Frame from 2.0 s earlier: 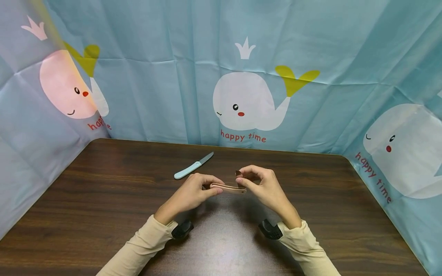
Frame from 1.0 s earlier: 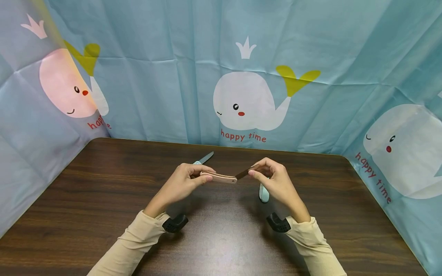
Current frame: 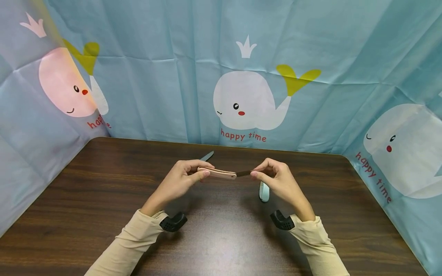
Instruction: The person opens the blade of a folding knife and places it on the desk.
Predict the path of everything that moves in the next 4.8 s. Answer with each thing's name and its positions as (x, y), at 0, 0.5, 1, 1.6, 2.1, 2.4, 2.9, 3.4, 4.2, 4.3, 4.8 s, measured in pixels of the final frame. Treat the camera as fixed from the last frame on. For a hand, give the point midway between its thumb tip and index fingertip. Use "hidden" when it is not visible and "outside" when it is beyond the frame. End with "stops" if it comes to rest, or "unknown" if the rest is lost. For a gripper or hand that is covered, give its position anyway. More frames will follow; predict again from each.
left hand: (208, 172) (205, 168) (206, 170) (207, 183) (204, 186) (205, 188) (201, 183) (201, 180) (204, 177) (206, 177) (222, 182)
right hand: (249, 175) (248, 176) (248, 175) (249, 173) (250, 167) (247, 163) (237, 155) (231, 158) (231, 158) (233, 159) (249, 164)

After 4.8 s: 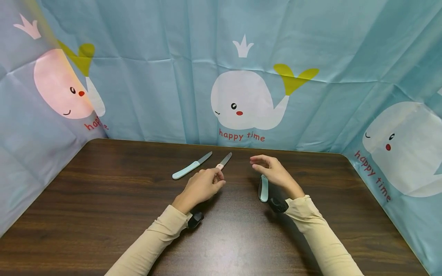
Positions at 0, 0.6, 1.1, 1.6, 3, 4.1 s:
light blue folding knife: (264, 189) (264, 189) (264, 188) (262, 191) (251, 184) (231, 180)
left hand: (220, 183) (237, 189) (249, 194) (252, 200) (233, 190) (220, 181)
right hand: (248, 164) (260, 172) (262, 179) (260, 184) (255, 180) (240, 182)

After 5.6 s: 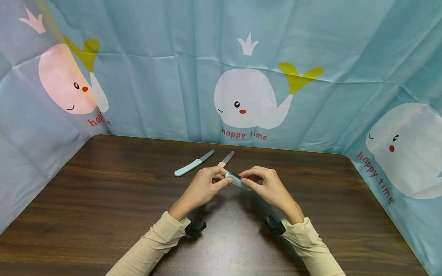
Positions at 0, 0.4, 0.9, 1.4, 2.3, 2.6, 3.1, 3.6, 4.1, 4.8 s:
light blue folding knife: (237, 182) (238, 183) (240, 186) (238, 184) (237, 188) (233, 183) (230, 181) (230, 181) (229, 179) (230, 166)
left hand: (228, 182) (229, 184) (230, 186) (226, 182) (228, 187) (223, 181) (218, 179) (221, 182) (219, 178) (215, 164)
right hand: (236, 181) (235, 181) (234, 181) (242, 173) (237, 177) (246, 172) (246, 173) (245, 174) (249, 172) (255, 170)

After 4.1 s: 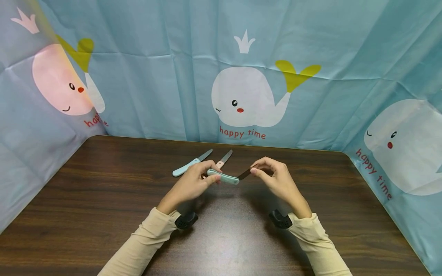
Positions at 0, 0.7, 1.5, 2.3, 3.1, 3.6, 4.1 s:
light blue folding knife: (227, 179) (228, 165) (230, 168) (236, 173) (242, 177) (243, 174) (244, 172)
left hand: (217, 178) (213, 164) (214, 169) (216, 181) (225, 187) (228, 187) (230, 184)
right hand: (247, 171) (254, 169) (256, 168) (259, 164) (261, 160) (255, 156) (251, 158)

